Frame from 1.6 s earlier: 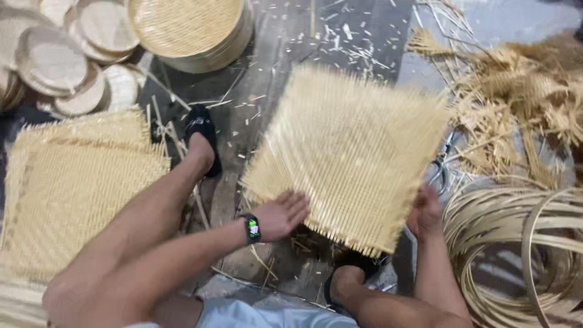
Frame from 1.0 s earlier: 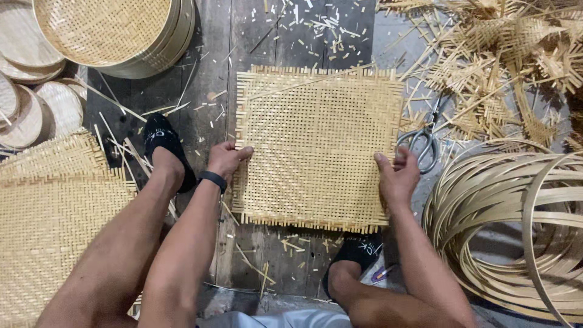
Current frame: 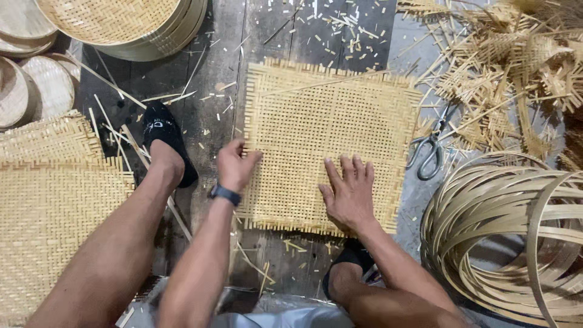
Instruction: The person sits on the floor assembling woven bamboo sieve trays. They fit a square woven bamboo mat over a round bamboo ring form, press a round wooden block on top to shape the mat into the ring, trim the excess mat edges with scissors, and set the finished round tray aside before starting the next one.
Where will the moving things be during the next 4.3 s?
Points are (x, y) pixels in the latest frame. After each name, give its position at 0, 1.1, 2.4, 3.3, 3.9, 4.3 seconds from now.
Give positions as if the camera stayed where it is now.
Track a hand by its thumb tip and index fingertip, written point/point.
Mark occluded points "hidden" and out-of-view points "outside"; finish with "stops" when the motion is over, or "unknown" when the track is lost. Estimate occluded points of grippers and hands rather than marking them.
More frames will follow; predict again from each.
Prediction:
square woven bamboo mat: (328, 148) (319, 157) (323, 153) stops
thin bamboo ring: hidden hidden (538, 149) (472, 173) (374, 150) (380, 122)
left hand: (259, 152)/(252, 144) (308, 201)/(323, 170) (337, 90)/(350, 93) (305, 224)/(310, 220) (244, 103)/(255, 124) (237, 102)/(254, 120)
right hand: (321, 186)/(329, 160) (350, 124)/(364, 91) (511, 291)/(505, 272) outside/(575, 123) (525, 153)/(494, 131) (522, 169)/(510, 137)

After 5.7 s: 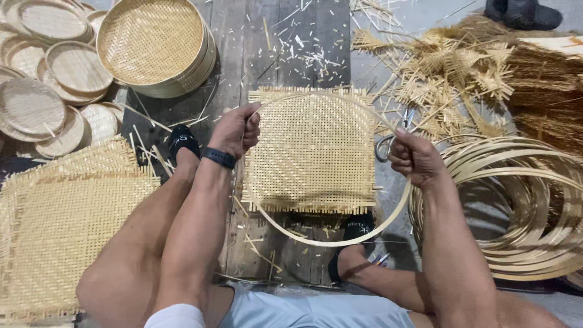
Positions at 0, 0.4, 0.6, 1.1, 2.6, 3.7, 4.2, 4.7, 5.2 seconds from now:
square woven bamboo mat: (310, 150) (310, 150) (310, 150) (310, 150) (310, 150) (316, 156) (315, 162) (311, 173) (312, 167)
thin bamboo ring: (328, 169) (318, 134) (314, 146) (314, 153) (312, 156) (315, 162) (315, 168) (310, 176) (313, 170)
left hand: (258, 104)/(251, 121) (250, 133)/(251, 127) (254, 149)/(249, 142) (258, 161)/(254, 154) (258, 160)/(252, 156) (313, 106)/(313, 107) (313, 107)/(307, 114) (312, 112)/(303, 118) (277, 100)/(276, 93)
right hand: (396, 129)/(407, 148) (388, 138)/(389, 131) (371, 146)/(375, 137) (368, 156)/(373, 147) (368, 154)/(371, 151) (291, 205)/(292, 184) (327, 108)/(326, 110) (358, 132)/(354, 148) (285, 104)/(284, 106)

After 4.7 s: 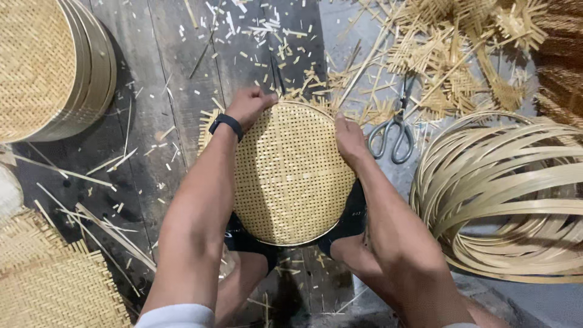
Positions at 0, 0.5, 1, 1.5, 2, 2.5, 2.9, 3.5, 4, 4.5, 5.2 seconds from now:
square woven bamboo mat: (290, 173) (290, 173) (296, 169) (297, 164) (285, 149) (286, 158) (289, 130) (288, 175) (288, 189) (285, 186) (275, 185)
thin bamboo ring: (290, 173) (292, 173) (298, 169) (298, 164) (285, 150) (286, 157) (290, 137) (288, 176) (290, 190) (287, 186) (275, 185)
round wooden block with two battens: hidden hidden hidden hidden hidden hidden hidden (288, 175) (290, 190) (287, 186) (274, 185)
metal scissors: (398, 123) (398, 123) (398, 123) (398, 123) (398, 123) (398, 123) (398, 123) (398, 123) (398, 123) (395, 119) (360, 185)
left hand: (275, 98)/(265, 107) (222, 99)/(218, 86) (216, 140)/(223, 151) (214, 134)/(225, 149) (191, 164)/(193, 164) (203, 148)/(217, 152) (168, 159)/(189, 153) (259, 176)/(216, 174) (269, 197)/(226, 181) (321, 166)/(272, 153) (312, 198)/(301, 161)
right hand: (340, 114)/(337, 130) (236, 100)/(236, 98) (225, 122)/(243, 114) (234, 113)/(246, 110) (467, 201)/(470, 186) (355, 131)/(348, 137) (407, 121)/(383, 114) (328, 161)/(339, 137) (306, 187)/(310, 160) (378, 131)/(406, 128) (358, 190)/(371, 176)

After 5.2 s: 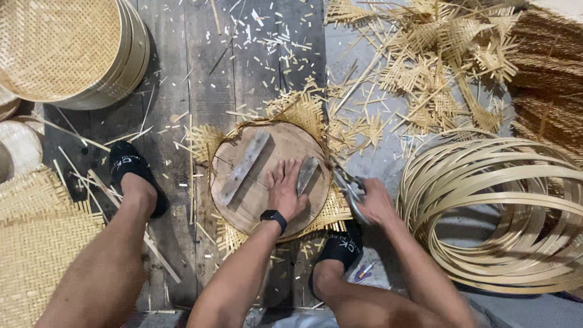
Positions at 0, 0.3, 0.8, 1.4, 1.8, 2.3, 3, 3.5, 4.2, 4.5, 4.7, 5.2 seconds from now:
metal scissors: (348, 185) (344, 178) (345, 165) (331, 152) (335, 154) (337, 157) (334, 158) (353, 159) (330, 161) (333, 161) (317, 154) (320, 154)
long woven bamboo offcut: hidden hidden hidden (339, 127) (349, 127) (363, 134) (373, 134) (372, 135) (357, 134) (357, 136) (350, 130) (343, 131)
left hand: (304, 198)/(298, 161) (302, 199)/(301, 161) (298, 205)/(306, 168) (286, 216)/(307, 180) (277, 216)/(302, 192) (292, 150)/(245, 162) (313, 174)/(257, 160) (315, 192)/(267, 159) (308, 212)/(276, 164) (299, 219)/(282, 168) (297, 219)/(283, 169) (288, 222)/(291, 178)
right hand: (347, 194)/(361, 183) (349, 191)/(363, 187) (355, 173)/(366, 167) (340, 166)/(356, 153) (337, 162)/(358, 152) (342, 166)/(358, 162) (346, 166)/(353, 158) (352, 169)/(355, 161) (335, 168)/(345, 150) (346, 168)/(352, 159) (335, 160)/(344, 152) (331, 161)/(339, 149)

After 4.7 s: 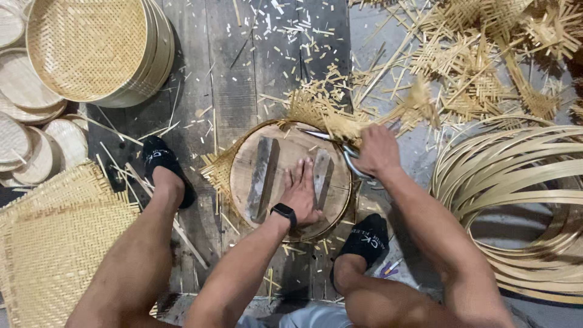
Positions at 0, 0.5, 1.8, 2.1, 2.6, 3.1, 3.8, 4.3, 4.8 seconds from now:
metal scissors: (343, 146) (345, 145) (361, 126) (465, 78) (454, 111) (377, 157) (368, 171) (350, 146) (341, 136)
long woven bamboo offcut: (378, 118) (370, 120) (386, 117) (515, 24) (459, 63) (455, 79) (455, 79) hidden hidden
left hand: (321, 213)/(307, 161) (312, 216)/(314, 171) (297, 217)/(320, 190) (296, 222)/(320, 191) (249, 115)/(237, 106) (261, 140)/(264, 132) (280, 146)/(284, 130) (279, 145)/(256, 116) (290, 139)/(270, 171)
right hand: (362, 152)/(372, 142) (357, 153)/(367, 139) (374, 123)/(363, 132) (438, 85)/(443, 99) (450, 114)/(475, 128) (369, 165)/(373, 173) (364, 182)/(382, 172) (371, 162)/(375, 149) (358, 150)/(363, 130)

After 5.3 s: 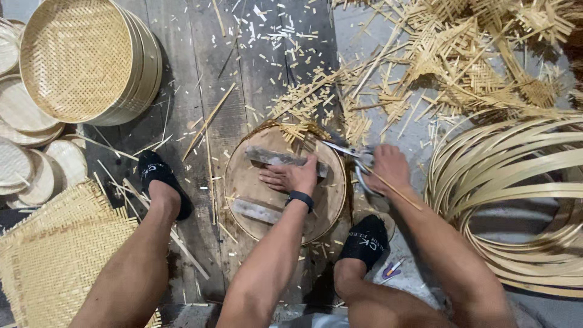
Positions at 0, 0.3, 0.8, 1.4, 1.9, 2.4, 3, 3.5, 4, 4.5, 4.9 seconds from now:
metal scissors: (355, 158) (354, 155) (360, 157) (353, 155) (342, 144) (346, 145) (344, 151) (403, 119) stops
left hand: (312, 155)/(264, 168) (318, 163)/(269, 165) (330, 172)/(275, 159) (332, 187)/(284, 159) (327, 202)/(294, 164) (323, 216)/(300, 168) (316, 226)/(301, 174) (306, 172)/(301, 168) (317, 141)/(310, 138) (254, 141)/(241, 145) (242, 154)/(238, 153)
right hand: (361, 170)/(374, 152) (372, 166)/(378, 157) (375, 163)/(380, 150) (362, 160)/(368, 139) (361, 148)/(365, 136) (362, 158)/(370, 141) (353, 158)/(360, 140) (390, 135)/(416, 133) (343, 186)/(348, 186) (343, 196)/(350, 198) (341, 144)/(343, 141)

